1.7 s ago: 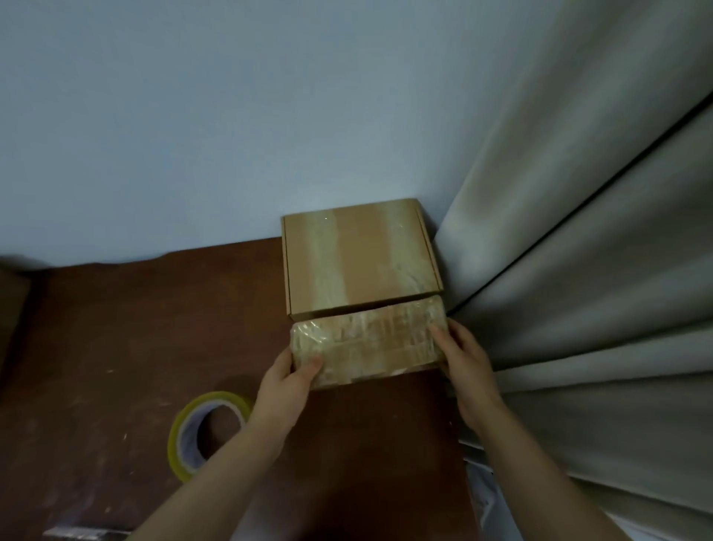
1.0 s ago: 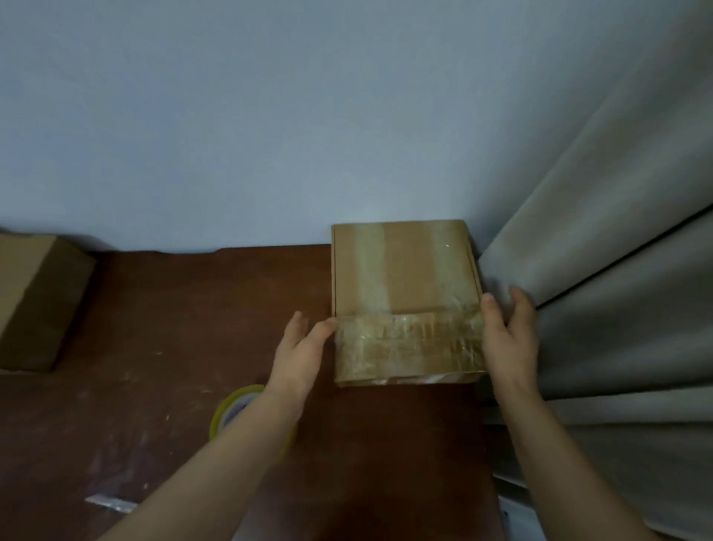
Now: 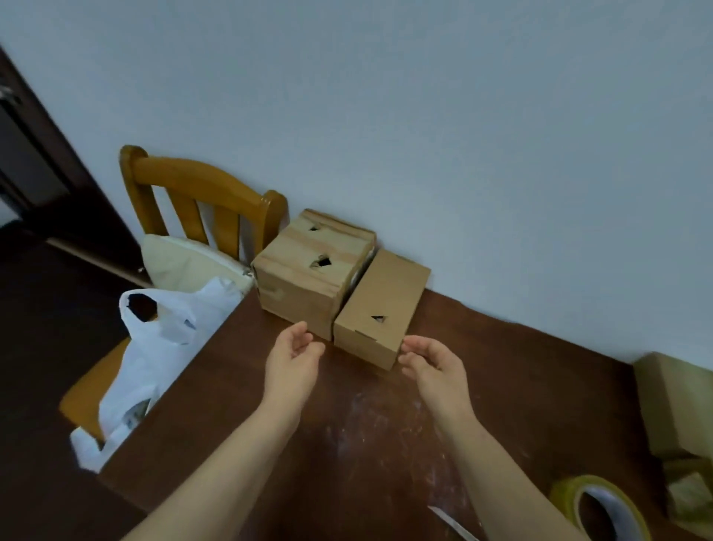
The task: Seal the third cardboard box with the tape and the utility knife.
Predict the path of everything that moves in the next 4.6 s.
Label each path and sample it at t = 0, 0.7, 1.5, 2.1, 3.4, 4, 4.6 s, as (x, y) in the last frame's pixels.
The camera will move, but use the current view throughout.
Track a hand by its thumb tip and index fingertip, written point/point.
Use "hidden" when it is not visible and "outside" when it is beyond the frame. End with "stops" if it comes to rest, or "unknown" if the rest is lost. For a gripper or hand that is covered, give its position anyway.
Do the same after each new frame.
worn cardboard box with two holes: (314, 268) (308, 267) (289, 416) (283, 421) (291, 416) (291, 417) (304, 434)
left hand: (319, 344)/(307, 322) (258, 260)/(253, 254) (239, 502)/(217, 467) (304, 474)/(301, 409) (322, 511)/(302, 424) (328, 513)/(334, 421) (244, 424)/(234, 365)
right hand: (406, 356)/(401, 340) (312, 296)/(328, 268) (357, 474)/(329, 435) (309, 418)/(341, 411) (329, 402)/(349, 407) (335, 401)/(347, 406) (260, 400)/(256, 384)

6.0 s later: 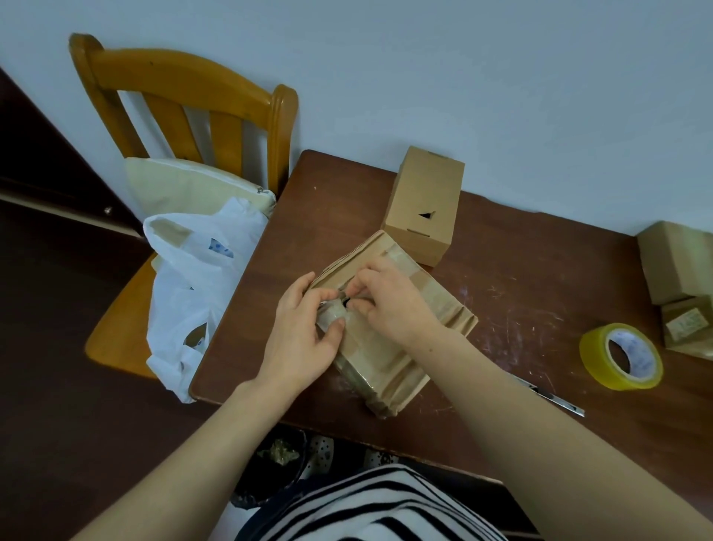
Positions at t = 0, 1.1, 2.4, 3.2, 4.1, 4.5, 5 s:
worn cardboard box with two holes: (388, 323) (387, 323) (382, 324) (373, 319) (394, 312) (416, 320) (416, 320)
yellowish roll of packing tape: (621, 357) (621, 357) (621, 357) (621, 357) (621, 357) (626, 358) (603, 318)
left hand: (341, 321)/(337, 293) (358, 325)/(353, 282) (381, 361)/(355, 306) (385, 368)/(348, 309) (446, 411)/(455, 295) (496, 409)/(480, 290) (562, 311)/(613, 254)
right hand: (349, 301)/(347, 293) (386, 307)/(363, 295) (385, 306)/(367, 305) (410, 335)/(443, 296) (524, 329)/(541, 307) (607, 383)/(615, 361) (591, 366)/(600, 354)

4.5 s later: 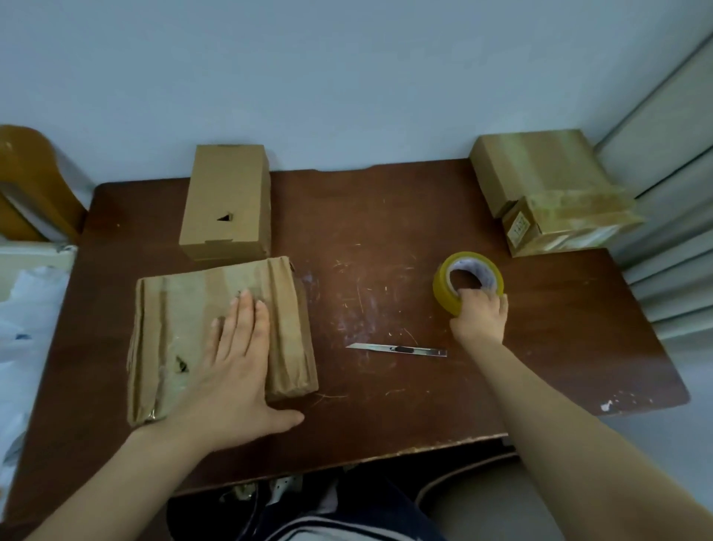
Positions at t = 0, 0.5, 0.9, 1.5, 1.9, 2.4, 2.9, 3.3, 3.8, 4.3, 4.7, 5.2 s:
yellowish roll of packing tape: (468, 283) (368, 275) (310, 282) (268, 299) (249, 289) (295, 282) (462, 289) (560, 309) (537, 306) (497, 301) stops
left hand: (310, 405)/(246, 293) (315, 288)/(327, 214) (259, 281)/(291, 222) (233, 269)/(236, 265) (221, 220)/(221, 225) (252, 238)/(253, 239) (346, 227)/(346, 226) (368, 248)/(365, 247) (351, 256)/(354, 261) (342, 263)/(345, 262) (343, 263)/(344, 265) (349, 262)/(347, 258)
right hand: (458, 314)/(463, 289) (379, 326)/(376, 313) (336, 333)/(322, 316) (304, 336)/(289, 309) (245, 273)/(257, 276) (305, 245)/(300, 260) (463, 258)/(474, 281) (515, 272)/(551, 295) (484, 285)/(486, 282) (445, 293)/(446, 284) (432, 328)/(436, 301) (406, 362)/(406, 345)

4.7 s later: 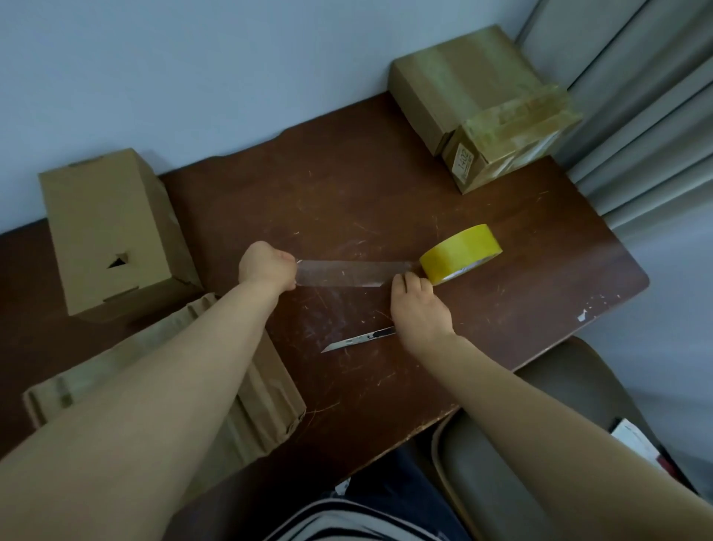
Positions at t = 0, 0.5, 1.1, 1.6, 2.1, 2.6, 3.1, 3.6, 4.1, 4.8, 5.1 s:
slim metal utility knife: (373, 336) (383, 336) (372, 299) (365, 295) (364, 336) (367, 341) stops
short piece of clear tape: hidden hidden hidden hidden (309, 241) (299, 256) (154, 331) (172, 368) (169, 370) (176, 368) (183, 365)
left hand: (287, 263)/(288, 263) (293, 261)/(289, 256) (297, 259)/(295, 255) (298, 257)/(298, 255) (283, 228)/(282, 223) (268, 247)/(266, 243) (102, 354)/(89, 339) (143, 368)/(132, 354) (149, 345)/(154, 322) (165, 341)/(160, 302) (166, 338)/(163, 301)
right hand: (404, 302)/(400, 271) (388, 347)/(382, 328) (367, 286)/(356, 304) (365, 289)/(364, 299) (349, 322)/(350, 325) (343, 229)/(324, 264) (170, 330)/(188, 332) (197, 384)/(208, 321) (168, 415)/(150, 410) (181, 404)/(163, 406) (187, 402)/(183, 394)

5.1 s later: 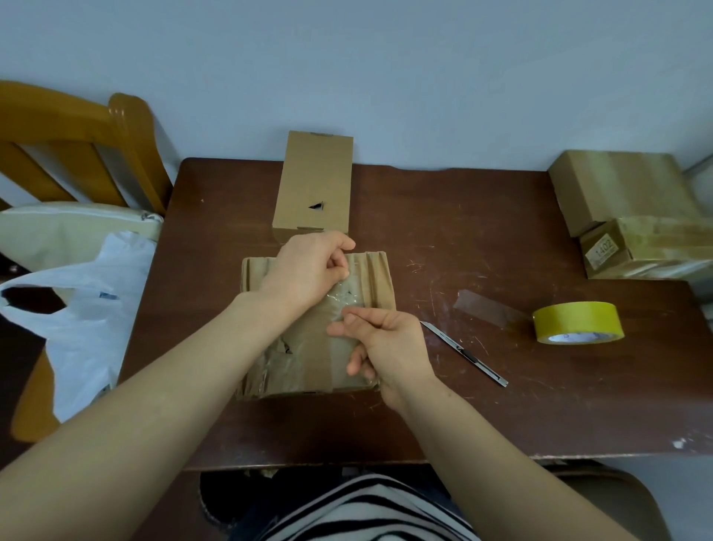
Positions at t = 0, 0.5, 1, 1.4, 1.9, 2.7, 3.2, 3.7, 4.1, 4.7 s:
slim metal utility knife: (465, 354) (465, 354) (465, 354) (465, 354) (465, 354) (465, 354) (465, 354) (458, 336) (476, 378) (469, 357)
short piece of clear tape: (346, 293) (345, 294) hidden hidden hidden (337, 272) stops
left hand: (347, 268)/(356, 242) (349, 266)/(344, 224) (381, 310)/(361, 257) (410, 352)/(353, 273) (367, 275)/(338, 232) (434, 277)/(420, 234) (462, 292)/(473, 273) (449, 289)/(461, 277) (453, 276)/(457, 268) (443, 278)/(445, 268)
right hand: (345, 318)/(340, 313) (347, 318)/(344, 315) (392, 256)/(377, 249) (371, 255)/(369, 240) (376, 255)/(364, 251) (435, 295)/(429, 283) (503, 310)/(500, 290) (450, 337)/(466, 329) (458, 369)/(472, 350) (463, 343)/(454, 346)

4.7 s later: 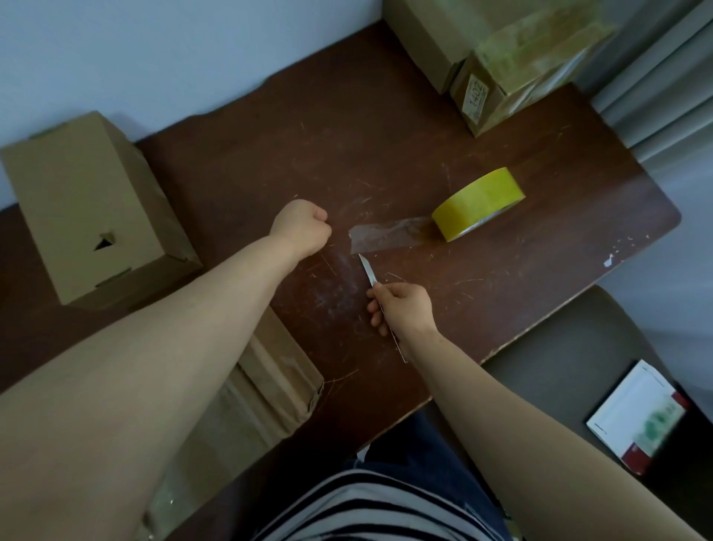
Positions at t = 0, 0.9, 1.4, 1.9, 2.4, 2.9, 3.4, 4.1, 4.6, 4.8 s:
slim metal utility knife: (383, 309) (394, 284) (407, 302) (418, 308) (389, 307) (386, 301) (394, 298) (408, 308) (451, 282) (514, 224)
left hand: (322, 228)/(322, 212) (335, 248)/(332, 248) (363, 240)/(354, 254) (335, 235)/(341, 249) (324, 239)/(337, 252) (331, 240)/(344, 251) (359, 238)/(359, 252) (358, 231)/(358, 227) (365, 218)/(361, 224) (370, 222)/(366, 219)
right hand: (378, 287)/(367, 299) (380, 265)/(370, 273) (388, 286)/(378, 295) (391, 291)/(385, 301) (374, 286)/(365, 296) (375, 275)/(364, 284) (374, 272)/(365, 281) (381, 295)/(372, 299) (415, 282)/(419, 295) (447, 222)/(461, 235)

